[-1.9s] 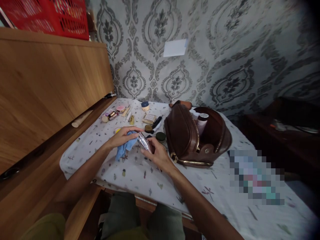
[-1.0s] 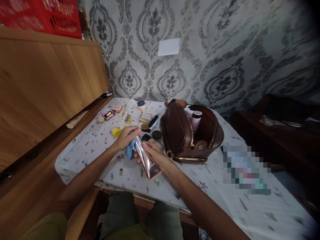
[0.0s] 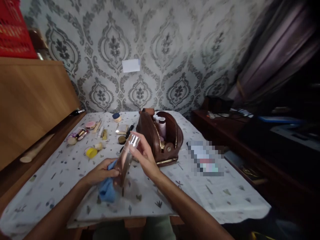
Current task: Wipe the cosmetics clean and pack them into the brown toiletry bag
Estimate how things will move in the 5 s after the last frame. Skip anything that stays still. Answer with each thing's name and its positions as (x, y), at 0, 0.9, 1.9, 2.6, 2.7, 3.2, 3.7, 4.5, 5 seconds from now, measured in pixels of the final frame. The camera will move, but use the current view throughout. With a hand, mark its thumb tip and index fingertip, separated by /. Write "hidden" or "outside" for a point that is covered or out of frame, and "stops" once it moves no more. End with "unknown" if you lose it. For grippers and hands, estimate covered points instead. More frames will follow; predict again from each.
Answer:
blue cleaning cloth: (107, 187) (147, 123) (159, 123) (159, 123) (159, 123) (159, 123) (158, 123) (157, 128) (161, 139)
shiny rose-gold tube: (126, 159) (178, 103) (167, 113) (166, 116) (166, 115) (166, 118) hidden hidden hidden
left hand: (120, 173)/(121, 173) (152, 118)/(153, 118) (156, 123)/(166, 120) (157, 124)/(166, 120) (157, 123)/(166, 120) (157, 124)/(166, 120) (158, 124)/(164, 119) (156, 127)/(159, 130) (158, 137)/(163, 140)
right hand: (129, 146)/(130, 136) (186, 93)/(192, 87) (163, 112)/(168, 110) (166, 112)/(169, 109) (165, 113)/(168, 109) (164, 112)/(168, 113) (167, 123)/(167, 119) (168, 122)/(168, 119) (170, 122)/(169, 119)

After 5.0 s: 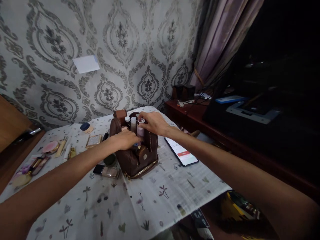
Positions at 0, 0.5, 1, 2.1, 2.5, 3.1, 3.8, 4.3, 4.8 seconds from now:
blue cleaning cloth: (137, 144) (136, 145) (135, 140) (97, 176) (96, 177) (89, 176) (87, 160) (86, 162) (84, 165)
square gold-rimmed compact: (94, 141) (94, 141) (94, 141) (94, 141) (94, 141) (94, 141) (92, 143) (91, 145) (87, 148)
left hand: (133, 143)/(139, 144) (132, 142)/(139, 146) (131, 140)/(140, 142) (98, 169)/(104, 164) (95, 171)/(102, 167) (86, 162)/(92, 156) (101, 139)/(99, 135) (94, 142)/(90, 144) (88, 142)/(85, 148)
right hand: (140, 124)/(139, 121) (138, 125)/(137, 122) (136, 127)/(135, 124) (140, 149)/(135, 146) (141, 151)/(133, 150) unknown

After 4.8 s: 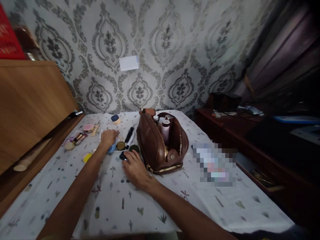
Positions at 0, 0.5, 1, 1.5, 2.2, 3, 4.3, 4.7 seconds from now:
blue cleaning cloth: (112, 149) (116, 149) (120, 150) (125, 151) (116, 154) (118, 164) hidden (124, 158)
left hand: (118, 131)/(114, 135) (120, 145)/(118, 136) (106, 147)/(111, 144) (120, 152)/(122, 150) (123, 160)/(124, 151) (122, 151)/(124, 150) unknown
right hand: (124, 166)/(124, 165) (124, 165)/(122, 165) (126, 162)/(120, 160) (131, 155)/(130, 149) (124, 164)/(121, 154) (124, 164)/(122, 152) (124, 157)/(124, 153) unknown

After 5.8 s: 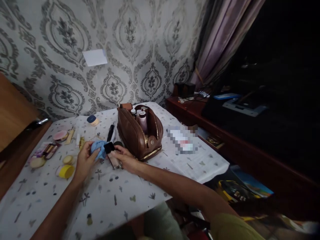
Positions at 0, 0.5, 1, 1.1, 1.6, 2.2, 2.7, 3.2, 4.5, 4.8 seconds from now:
blue cleaning cloth: (98, 149) (104, 150) (119, 170) (120, 173) (100, 151) (120, 171) (102, 157) (116, 170) (100, 161) (99, 162)
foundation bottle with black cap: (112, 155) (113, 155) (113, 151) (112, 151) (115, 157) (113, 151) (115, 162) (113, 153) (116, 166) (113, 163)
left hand: (100, 147)/(97, 143) (104, 152)/(107, 146) (115, 171)/(119, 169) (117, 174)/(120, 173) (102, 152)/(101, 149) (117, 173)/(119, 170) (105, 156)/(106, 153) (114, 169)/(117, 169) (104, 155)/(103, 154) (105, 154)/(104, 152)
right hand: (111, 152)/(111, 148) (116, 145)/(109, 150) (114, 146)/(111, 150) (113, 147)/(112, 150) (113, 147)/(112, 149) (110, 151)/(112, 149) (109, 153)/(109, 152) (113, 149)/(113, 146) (108, 160)/(109, 156) (103, 169)/(107, 156)

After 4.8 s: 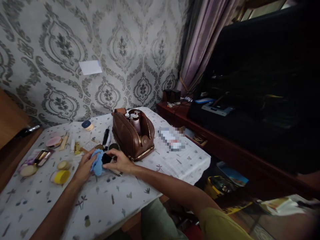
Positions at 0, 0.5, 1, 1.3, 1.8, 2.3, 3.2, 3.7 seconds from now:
blue cleaning cloth: (97, 163) (102, 166) (101, 160) (113, 151) (130, 135) (127, 137) stops
foundation bottle with black cap: (110, 163) (107, 157) (111, 154) (129, 147) (152, 116) (146, 124) hidden hidden
left hand: (103, 155)/(101, 153) (105, 154)/(106, 152) (107, 152)/(106, 149) (118, 144)/(114, 145) (128, 136)/(137, 132) (127, 140)/(135, 133) stops
right hand: (101, 168)/(104, 157) (104, 162)/(104, 153) (108, 162)/(104, 144) (122, 154)/(119, 139) (152, 119)/(153, 108) (147, 128)/(141, 122) (141, 127)/(137, 128) (143, 125)/(139, 127)

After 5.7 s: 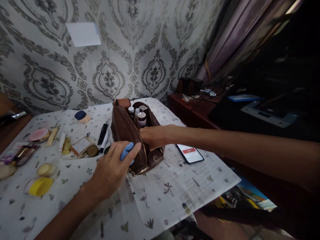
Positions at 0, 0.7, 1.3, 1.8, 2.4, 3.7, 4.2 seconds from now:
blue cleaning cloth: (127, 151) (124, 152) (125, 152) (125, 152) (124, 152) (115, 173) (107, 175)
left hand: (124, 155)/(139, 145) (123, 156)/(137, 145) (124, 156)/(138, 145) (123, 157)/(138, 145) (121, 157)/(136, 146) (107, 173)/(122, 160) (102, 173)/(111, 167)
right hand: (147, 148)/(137, 145) (171, 148)/(174, 156) (170, 148)/(156, 149) (157, 144)/(148, 144) (153, 142)/(151, 145) (163, 173)/(152, 173) (113, 199)/(107, 201)

